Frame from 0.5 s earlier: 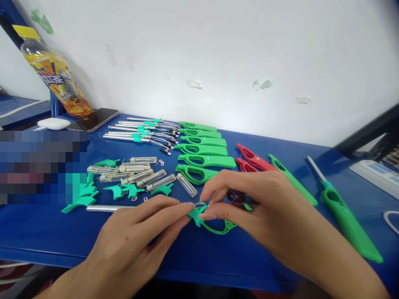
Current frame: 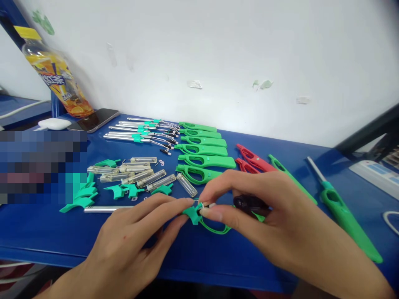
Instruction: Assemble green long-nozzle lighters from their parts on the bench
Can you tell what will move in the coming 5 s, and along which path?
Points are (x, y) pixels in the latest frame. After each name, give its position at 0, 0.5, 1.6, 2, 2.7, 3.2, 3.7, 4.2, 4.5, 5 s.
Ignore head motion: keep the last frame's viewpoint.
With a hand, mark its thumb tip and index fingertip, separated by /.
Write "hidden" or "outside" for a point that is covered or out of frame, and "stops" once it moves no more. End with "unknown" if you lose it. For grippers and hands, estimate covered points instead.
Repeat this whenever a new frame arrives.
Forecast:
green lighter casing half: (223, 224) (225, 223) (228, 212) (228, 211) (229, 211) (228, 211) (228, 211) (227, 213) (228, 222) (226, 222)
screwdriver with dark translucent handle: (248, 203) (237, 199) (244, 201) (242, 199) (241, 200) (240, 200) (242, 202) (243, 205) (245, 205) (248, 204)
left hand: (182, 217)/(191, 203) (182, 215)/(191, 211) (182, 216)/(192, 209) (180, 215)/(192, 210) (176, 216)/(196, 211) (176, 217)/(196, 212) (173, 217)/(196, 212) (171, 217)/(198, 213) (174, 218)/(195, 214) (172, 216)/(194, 210)
right hand: (200, 206)/(198, 211) (201, 213)/(200, 208) (211, 212)/(195, 207) (210, 212)/(194, 200) (211, 213)/(193, 203) (210, 212)/(193, 203) (211, 211)/(196, 212) (208, 210)/(195, 217) (209, 211)/(197, 215) (210, 208)/(195, 210)

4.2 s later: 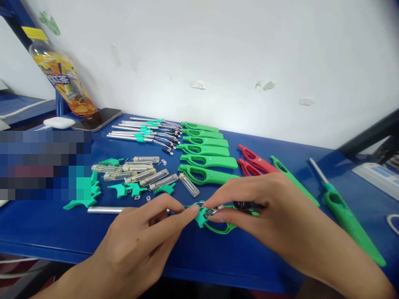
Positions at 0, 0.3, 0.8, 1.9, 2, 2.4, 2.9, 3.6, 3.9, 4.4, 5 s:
green lighter casing half: (229, 213) (230, 222) (229, 222) (230, 222) (230, 222) (230, 222) (231, 222) (239, 216) (235, 214) stops
metal nozzle tube with teal collar: (121, 210) (120, 210) (122, 208) (114, 211) (114, 211) (111, 214) (114, 213) (162, 205) stops
teal plastic trigger: (201, 217) (201, 216) (200, 216) (198, 215) (198, 215) (197, 215) (198, 214) (231, 216) (229, 218) stops
screwdriver with dark translucent handle: (246, 205) (247, 205) (251, 204) (256, 200) (257, 201) (253, 198) (255, 202) (283, 220) (275, 229) (274, 236) (274, 238)
left hand: (174, 216)/(200, 212) (177, 217)/(198, 214) (175, 215)/(196, 210) (173, 213)/(192, 206) (172, 212)/(192, 205) (170, 212)/(190, 208) (171, 212)/(192, 205) (208, 213)/(231, 207) (205, 207)/(228, 210) (199, 209)/(226, 212) (199, 207)/(226, 212)
right hand: (210, 210)/(198, 216) (211, 211)/(199, 214) (212, 208)/(198, 210) (209, 211)/(208, 214) (208, 212)/(208, 217) (202, 203)/(216, 215) (207, 209)/(216, 219) (244, 213)/(241, 217) (241, 218)/(235, 222) (245, 221)/(235, 222) (244, 222)/(235, 223)

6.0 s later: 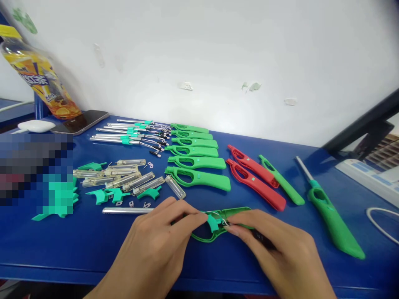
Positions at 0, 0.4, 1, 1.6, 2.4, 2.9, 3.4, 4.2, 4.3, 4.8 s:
metal nozzle tube with teal collar: (142, 211) (143, 210) (131, 209) (132, 210) (135, 211) (135, 216) (136, 216) (121, 217) (116, 218) (138, 226)
left hand: (189, 215)/(211, 220) (181, 214)/(209, 219) (186, 209)/(201, 204) (189, 211)/(198, 219) (183, 206)/(193, 213) (185, 206)/(202, 202) (190, 211)/(203, 203) (179, 225)/(187, 208) (172, 230)/(180, 210) (164, 228)/(180, 210)

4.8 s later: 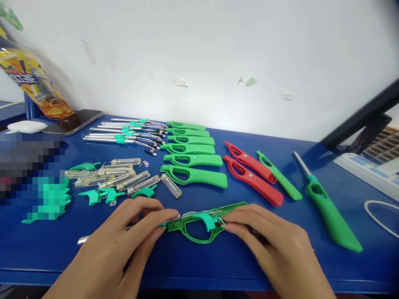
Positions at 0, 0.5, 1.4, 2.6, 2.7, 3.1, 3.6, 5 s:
metal nozzle tube with teal collar: (131, 227) (134, 232) (137, 232) (140, 232) (141, 232) (141, 231) (139, 231) (144, 230)
left hand: (159, 227)/(175, 209) (152, 233)/(180, 211) (150, 233)/(183, 212) (148, 234)/(187, 213) (149, 236)/(187, 213) (152, 232)/(187, 209) (148, 234)/(183, 210) (134, 240)/(181, 215)

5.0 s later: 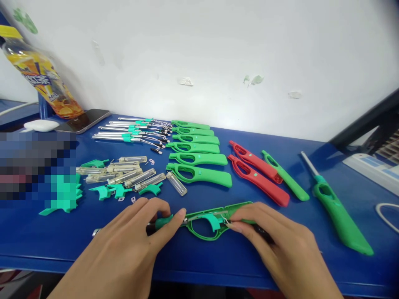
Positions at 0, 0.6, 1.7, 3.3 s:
metal nozzle tube with teal collar: (151, 225) (157, 224) (147, 226) (131, 229)
screwdriver with dark translucent handle: (265, 235) (264, 235) (263, 235) (262, 248)
left hand: (141, 234)/(186, 211) (144, 236)/(189, 210) (149, 230)/(188, 209) (197, 227)/(211, 230)
right hand: (233, 220)/(229, 226) (233, 218)/(227, 226) (231, 222)/(227, 227) (231, 229)/(218, 231)

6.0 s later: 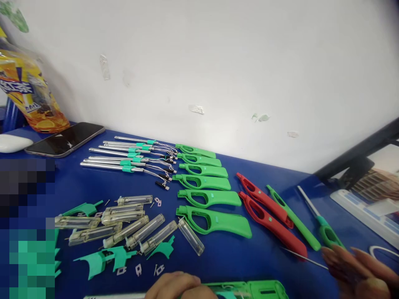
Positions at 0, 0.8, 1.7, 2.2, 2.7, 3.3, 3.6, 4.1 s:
clear plastic gas tank: (191, 237) (191, 237) (206, 226) (212, 263) (209, 262) (188, 262) (173, 255) (217, 262)
small metal valve clip: (159, 270) (159, 270) (170, 261) (178, 255) (183, 269) (175, 289) (177, 280) (178, 266)

